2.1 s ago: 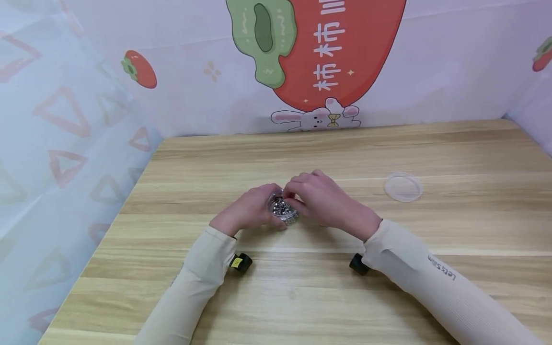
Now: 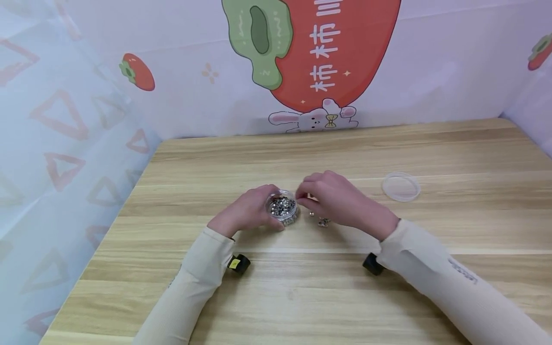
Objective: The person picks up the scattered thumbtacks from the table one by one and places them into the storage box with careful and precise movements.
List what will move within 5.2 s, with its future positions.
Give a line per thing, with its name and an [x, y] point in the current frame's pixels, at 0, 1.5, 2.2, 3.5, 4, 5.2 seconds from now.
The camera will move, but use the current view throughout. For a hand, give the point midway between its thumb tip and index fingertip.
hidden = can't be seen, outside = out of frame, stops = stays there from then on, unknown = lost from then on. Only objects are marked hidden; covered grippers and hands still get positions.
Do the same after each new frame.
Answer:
right hand: [295, 205] [314, 195] [334, 222] [274, 200] [282, 196] [327, 208]

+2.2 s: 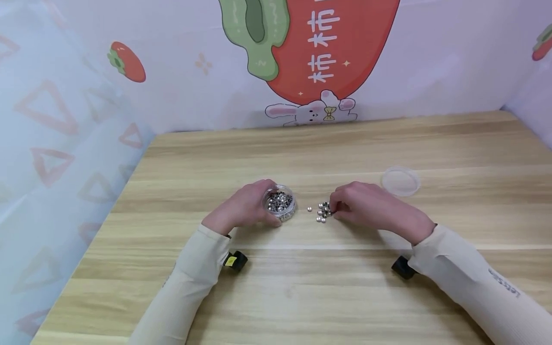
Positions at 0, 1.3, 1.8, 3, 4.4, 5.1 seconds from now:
right hand: [333, 218] [271, 196] [279, 192] [326, 204] [263, 190] [332, 196]

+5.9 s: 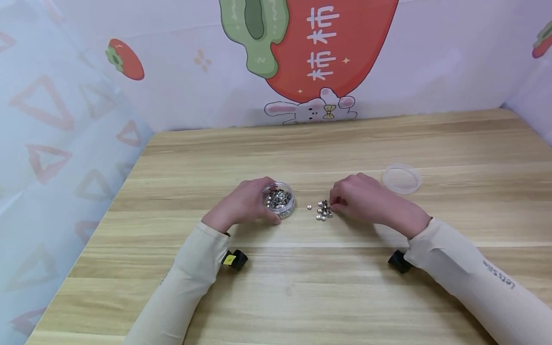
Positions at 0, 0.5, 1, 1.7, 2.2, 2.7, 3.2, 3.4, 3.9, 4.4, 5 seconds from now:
silver thumbtack: [331, 207] [326, 189] [269, 187] hidden hidden hidden hidden hidden hidden hidden hidden
silver thumbtack: hidden hidden hidden [325, 202] [327, 203] [300, 188] hidden hidden hidden hidden hidden
silver thumbtack: hidden hidden hidden hidden hidden hidden hidden hidden [330, 216] [327, 216] [306, 195]
right hand: [330, 209] [323, 192] [268, 191] [331, 194] [327, 209] [298, 191] [267, 189] [275, 189] [322, 199] [324, 221] [303, 198]

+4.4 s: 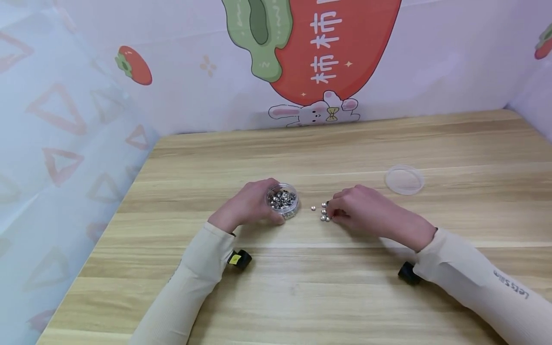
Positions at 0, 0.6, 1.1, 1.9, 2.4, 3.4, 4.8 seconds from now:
silver thumbtack: [330, 217] [310, 195] hidden hidden hidden hidden hidden
silver thumbtack: hidden hidden hidden hidden [330, 212] [279, 188] hidden
right hand: [328, 221] [307, 199] [268, 194] [327, 196] [329, 216] [277, 193] [310, 189]

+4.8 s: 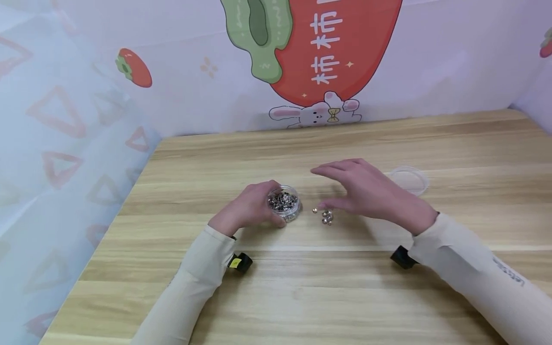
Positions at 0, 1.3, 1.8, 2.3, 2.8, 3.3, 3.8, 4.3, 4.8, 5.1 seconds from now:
silver thumbtack: hidden [329, 187] [274, 192] hidden hidden hidden hidden hidden hidden hidden
silver thumbtack: hidden hidden hidden hidden hidden [327, 201] [329, 197] [300, 192] [280, 194] hidden
right hand: [311, 191] [325, 192] [269, 197] [264, 190] [315, 190] [323, 205] [327, 200] [297, 194] [277, 197] [271, 190]

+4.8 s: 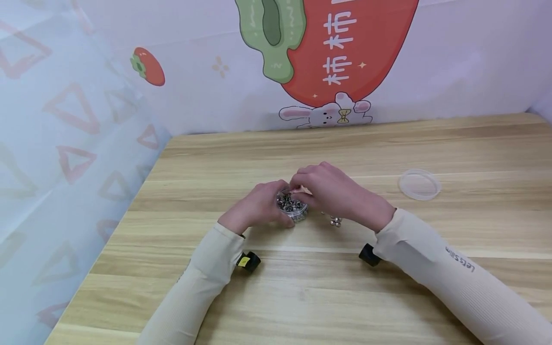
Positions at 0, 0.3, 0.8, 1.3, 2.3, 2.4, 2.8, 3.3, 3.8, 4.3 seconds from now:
silver thumbtack: hidden hidden hidden hidden [340, 187] [333, 188] [290, 191] hidden hidden hidden
right hand: [287, 196] [282, 189] [321, 189] [327, 204] [338, 191] [330, 192] [289, 195] [281, 195] [289, 197] [330, 195]

